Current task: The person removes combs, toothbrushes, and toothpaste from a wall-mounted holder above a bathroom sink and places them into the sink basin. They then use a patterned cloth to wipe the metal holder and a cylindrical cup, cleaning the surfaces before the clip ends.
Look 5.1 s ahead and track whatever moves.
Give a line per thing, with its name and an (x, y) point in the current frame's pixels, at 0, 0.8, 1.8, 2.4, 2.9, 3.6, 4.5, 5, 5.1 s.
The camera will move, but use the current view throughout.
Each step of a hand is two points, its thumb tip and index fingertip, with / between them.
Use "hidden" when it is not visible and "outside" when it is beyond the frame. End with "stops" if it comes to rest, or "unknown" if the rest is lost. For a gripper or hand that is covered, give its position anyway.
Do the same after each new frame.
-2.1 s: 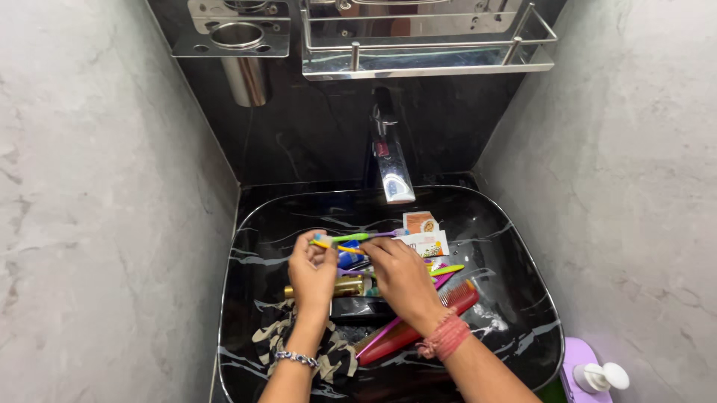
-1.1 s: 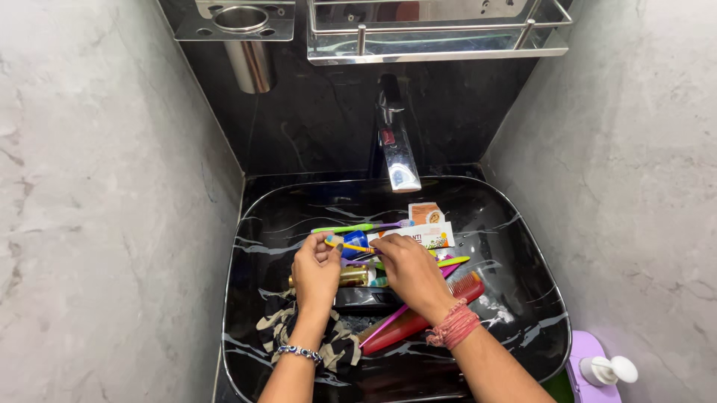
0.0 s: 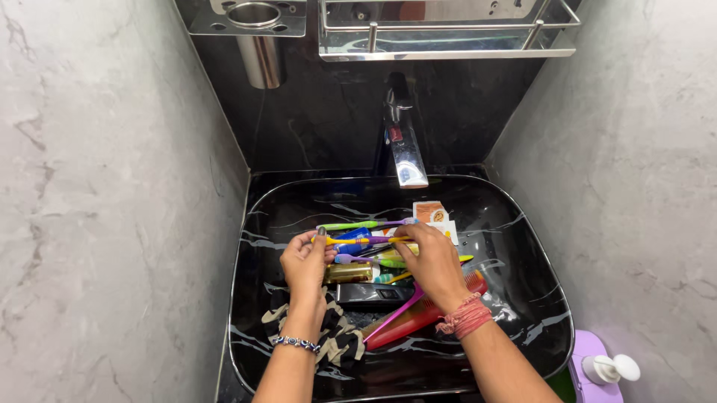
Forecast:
yellow and purple toothbrush: (367, 240) (363, 237) (375, 248) (379, 250) (377, 251) (374, 257) (389, 251) stops
black and beige striped cloth: (323, 336) (323, 336) (323, 336) (323, 336) (323, 336) (323, 336) (307, 339) (312, 342) (313, 339)
left hand: (323, 233)/(322, 232) (317, 238)/(318, 223) (337, 257)/(340, 248) (339, 256)/(343, 243) (339, 258)/(341, 243) (317, 253)/(315, 242) (301, 305)/(293, 269) (277, 326)/(286, 287) (274, 327)/(285, 300)
right hand: (397, 244)/(399, 234) (399, 245)/(402, 233) (421, 257)/(412, 243) (424, 257)/(414, 247) (425, 258)/(413, 247) (391, 261)/(391, 248) (321, 309)/(314, 288) (305, 334)/(284, 303) (309, 332)/(291, 306)

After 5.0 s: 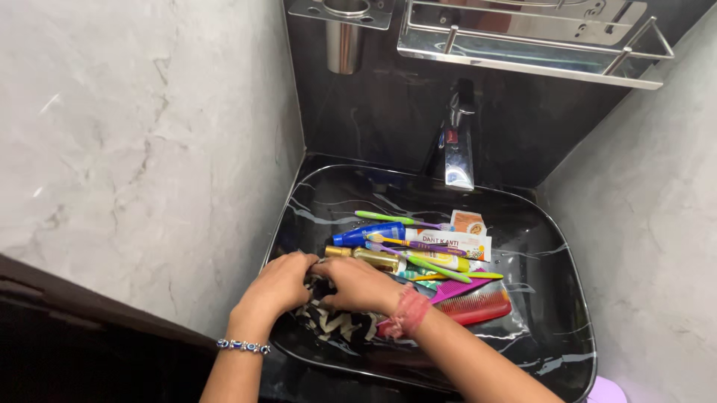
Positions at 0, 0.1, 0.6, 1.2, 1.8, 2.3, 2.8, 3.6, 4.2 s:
black and beige striped cloth: (333, 311) (333, 310) (329, 287) (335, 237) (357, 213) (360, 172) (360, 107) (352, 56) (335, 47)
left hand: (300, 291)/(314, 258) (298, 291)/(311, 270) (302, 251)/(309, 244) (308, 177)/(315, 180) (322, 151)/(325, 135) (334, 110)/(345, 128) (311, 45)/(330, 56) (315, 15)/outside (284, 4)/(311, 5)
right hand: (326, 304)/(311, 272) (328, 304)/(316, 276) (321, 264)/(314, 248) (346, 231)/(333, 218) (376, 172)/(352, 182) (366, 128)/(349, 137) (395, 72)/(378, 60) outside (309, 4)/outside

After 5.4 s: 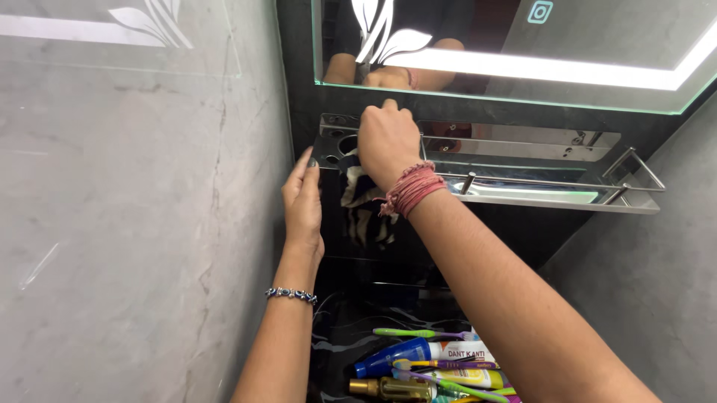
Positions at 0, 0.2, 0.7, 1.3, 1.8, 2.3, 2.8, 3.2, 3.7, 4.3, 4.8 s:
black and beige striped cloth: (365, 196) (384, 200) (401, 244) (397, 218) (390, 246) (316, 237) (336, 224) (352, 236) (352, 216) (379, 180) (371, 196)
left hand: (313, 163)/(317, 148) (327, 173)/(314, 140) (347, 172)/(323, 149) (343, 174)/(323, 150) (308, 163)/(289, 136) (274, 163)/(283, 142) (288, 163)/(301, 146) (286, 164)/(300, 148) (288, 167)/(303, 147) (321, 165)/(307, 146) (323, 174)/(312, 149)
right hand: (373, 135)/(375, 131) (396, 131)/(396, 135) (407, 176)/(397, 172) (400, 143)/(397, 147) (386, 172)/(380, 172) (312, 174)/(310, 163) (336, 154)/(331, 147) (344, 178)/(333, 174) (353, 165)/(349, 166) (401, 121)/(399, 123) (339, 126)/(329, 123)

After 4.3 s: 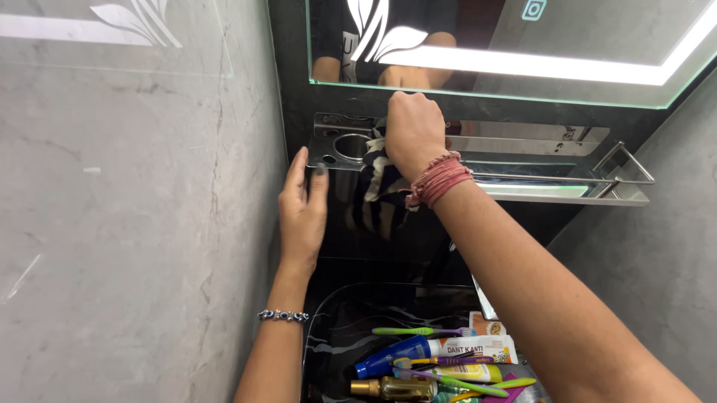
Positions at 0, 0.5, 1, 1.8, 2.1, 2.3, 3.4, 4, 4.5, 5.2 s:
black and beige striped cloth: (379, 181) (371, 198) (391, 188) (391, 199) (395, 224) (414, 249) (377, 231) (353, 221) (335, 206) (358, 232)
left hand: (321, 168)/(305, 148) (323, 176)/(311, 152) (325, 177)/(311, 151) (325, 178)/(313, 150) (323, 179)/(312, 151) (324, 181)/(311, 153) (306, 170)/(310, 155) (285, 171)/(295, 145) (284, 174)/(300, 151) (282, 177)/(301, 154)
right hand: (399, 121)/(398, 123) (337, 127)/(327, 124) (404, 118)/(396, 122) (392, 128)/(392, 135) (403, 169)/(395, 164) (406, 160)/(400, 160) (382, 187)/(375, 177) (342, 157)/(337, 157) (328, 115)/(330, 118) (357, 173)/(341, 165)

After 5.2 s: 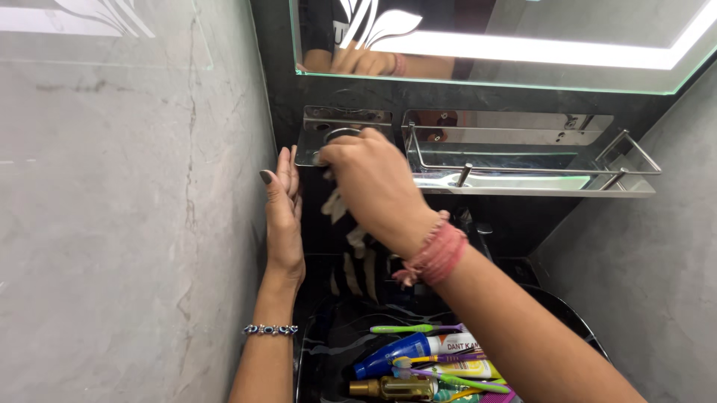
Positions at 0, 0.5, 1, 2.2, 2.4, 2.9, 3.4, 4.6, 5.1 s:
black and beige striped cloth: (347, 229) (352, 223) (318, 223) (362, 230) (394, 233) (334, 246) (398, 241) (413, 252) (432, 250)
stainless steel cylindrical cup: (346, 165) (346, 165) (346, 165) (346, 165) (346, 165) (346, 165) (346, 165) (346, 165) (378, 170)
left hand: (263, 174)/(285, 147) (255, 173)/(290, 144) (245, 176)/(280, 148) (261, 174)/(287, 147) (294, 173)/(304, 150) (299, 173)/(301, 147) (295, 174)/(300, 147) (344, 162)/(331, 131) (348, 151)/(345, 168)
right hand: (344, 166)/(327, 158) (354, 180)/(337, 164) (318, 186)/(298, 155) (362, 184)/(350, 157) (397, 176)/(389, 157) (314, 170)/(314, 162) (400, 183)/(389, 158) (416, 192)/(407, 178) (439, 191)/(434, 171)

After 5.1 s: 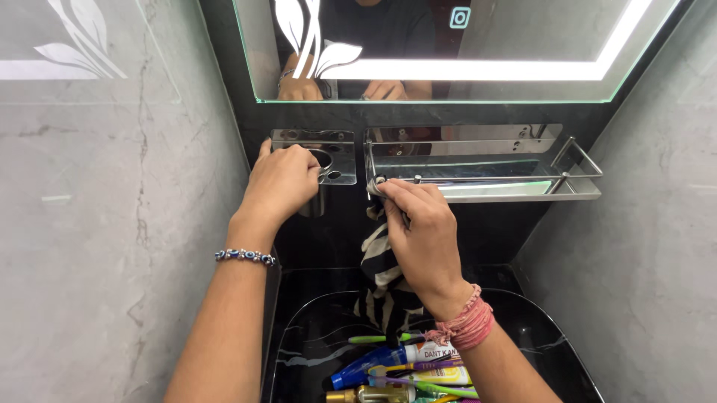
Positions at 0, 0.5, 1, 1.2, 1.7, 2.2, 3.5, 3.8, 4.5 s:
black and beige striped cloth: (383, 255) (390, 258) (392, 273) (382, 376) (437, 379) outside outside outside outside
stainless steel cylindrical cup: (315, 185) (315, 136) (346, 201) (360, 247) (392, 349) hidden (406, 401) outside outside
left hand: (311, 168)/(311, 184) (310, 125)/(310, 132) (315, 194)/(316, 199) (334, 246)/(343, 254) (371, 326)/(382, 340) (371, 310)/(378, 371) (366, 344)/outside (356, 363)/outside (309, 390)/outside
right hand: (386, 200)/(380, 182) (396, 195)/(391, 180) (428, 210)/(437, 182) (358, 271)/(362, 236) (397, 285)/(385, 301) outside/(415, 340) outside/(426, 373) (414, 358)/(384, 373) outside

